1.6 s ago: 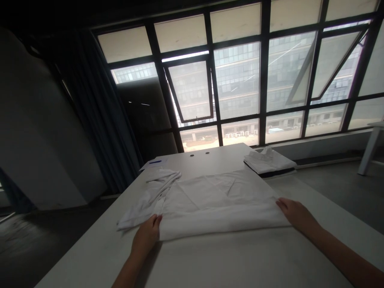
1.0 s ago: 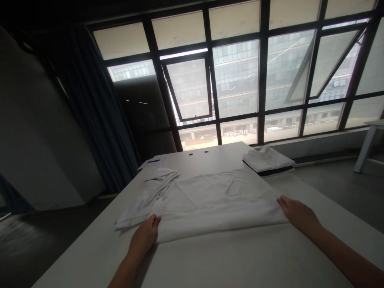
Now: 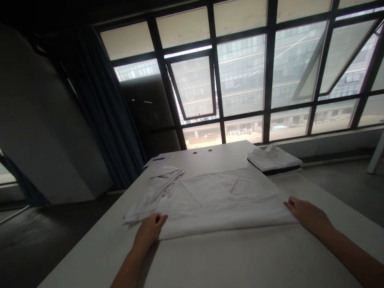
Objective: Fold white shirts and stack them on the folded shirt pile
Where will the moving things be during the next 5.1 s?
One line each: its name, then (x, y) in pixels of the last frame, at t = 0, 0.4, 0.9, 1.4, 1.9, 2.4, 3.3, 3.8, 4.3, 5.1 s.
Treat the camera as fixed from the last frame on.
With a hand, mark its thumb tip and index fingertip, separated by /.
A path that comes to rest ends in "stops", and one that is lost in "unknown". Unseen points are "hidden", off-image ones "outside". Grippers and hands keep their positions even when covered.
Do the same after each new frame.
left hand: (165, 215)/(160, 225) (148, 209)/(150, 220) (161, 231)/(153, 236) (160, 235)/(153, 238) (167, 213)/(165, 218) (200, 227)/(202, 213) (200, 227)/(207, 218) (228, 221)/(225, 204) (229, 225)/(223, 205) (224, 223)/(220, 204)
right hand: (285, 202)/(292, 210) (284, 203)/(290, 208) (285, 201)/(292, 211) (286, 204)/(292, 210) (287, 202)/(293, 210) (288, 203)/(294, 210) (286, 202)/(292, 209) (290, 202)/(293, 209) (258, 206)/(255, 201) (255, 215)/(254, 199)

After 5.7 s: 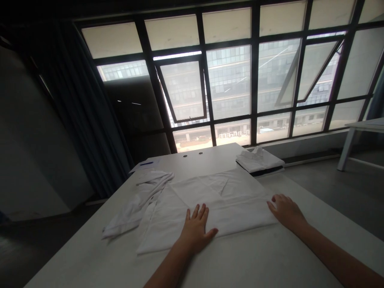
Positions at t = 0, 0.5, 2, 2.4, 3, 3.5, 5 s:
white shirt: (210, 206) (211, 206) (213, 211) (215, 222) (215, 221) (219, 235) (223, 239)
left hand: (217, 231)/(210, 208) (213, 230)/(205, 208) (179, 225)/(177, 212) (191, 242)/(188, 223) (209, 252)/(208, 225) (174, 261)/(175, 237) (169, 207)/(166, 210)
right hand: (269, 202)/(274, 203) (274, 201)/(278, 201) (254, 212)/(253, 198) (257, 220)/(255, 208) (240, 234)/(234, 214) (271, 239)/(265, 218) (252, 189)/(255, 188)

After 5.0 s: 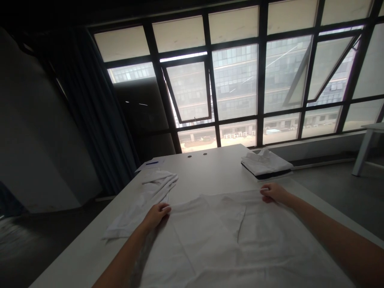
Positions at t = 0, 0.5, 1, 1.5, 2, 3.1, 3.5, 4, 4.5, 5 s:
white shirt: (227, 242) (225, 245) (225, 247) (225, 248) (226, 249) (228, 253) (227, 251) (227, 248) stops
left hand: (173, 207)/(170, 210) (167, 218)/(164, 220) (163, 233)/(162, 234) (155, 226)/(155, 223) (179, 235)/(184, 228) (178, 240)/(186, 233) (217, 250)/(223, 236) (223, 250)/(228, 240) (227, 255)/(226, 250) (222, 255)/(221, 250)
right hand: (258, 192)/(261, 191) (272, 198)/(271, 199) (290, 219)/(286, 217) (289, 221)/(287, 220) (282, 210)/(285, 209) (284, 215)/(286, 218) (284, 212)/(285, 216) (283, 215)/(287, 218) (291, 241)/(296, 240) (290, 239)/(296, 238)

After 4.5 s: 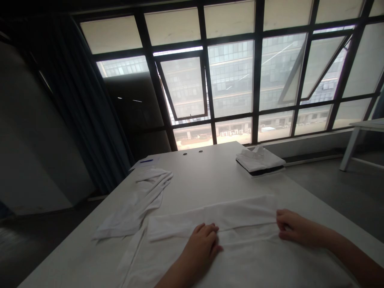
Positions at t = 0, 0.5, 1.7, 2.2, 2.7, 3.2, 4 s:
white shirt: (223, 245) (222, 244) (218, 236) (218, 236) (218, 235) (218, 233) (219, 245)
left hand: (220, 250)/(219, 246) (216, 251)/(214, 246) (236, 265)/(229, 227) (231, 262)/(227, 228) (210, 238)/(204, 216) (205, 227)/(206, 219) (203, 239)/(199, 234)
right hand: (282, 235)/(286, 233) (281, 233)/(286, 232) (255, 220)/(252, 216) (259, 231)/(251, 210) (276, 213)/(273, 202) (236, 207)/(235, 211) (248, 216)/(253, 218)

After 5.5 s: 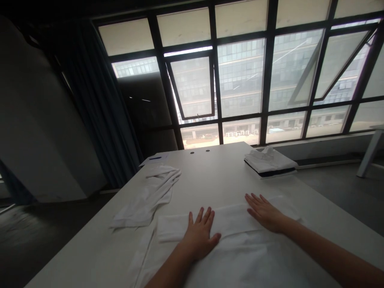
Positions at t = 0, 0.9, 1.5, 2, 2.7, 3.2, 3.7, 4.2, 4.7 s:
right hand: (249, 211)/(244, 198) (277, 197)/(279, 194) (280, 196)/(283, 198) (280, 198)/(280, 198) (268, 207)/(265, 194) (259, 215)/(258, 201) (227, 220)/(224, 206) (227, 219)/(227, 203) (272, 208)/(274, 196)

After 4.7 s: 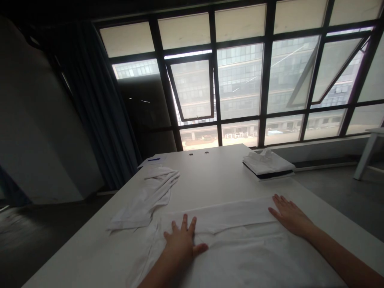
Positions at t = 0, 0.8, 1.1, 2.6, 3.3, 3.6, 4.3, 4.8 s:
white shirt: (226, 246) (228, 242) (226, 242) (228, 241) (229, 244) (229, 240) (218, 243) (217, 243)
left hand: (205, 248)/(195, 218) (230, 272)/(221, 227) (229, 274)/(220, 227) unknown
right hand: (270, 210)/(272, 198) (258, 229)/(251, 212) (281, 216)/(282, 205) (282, 212)/(285, 212) (289, 211)/(295, 214) (288, 207)/(289, 205) (242, 207)/(238, 199) (242, 232)/(242, 216)

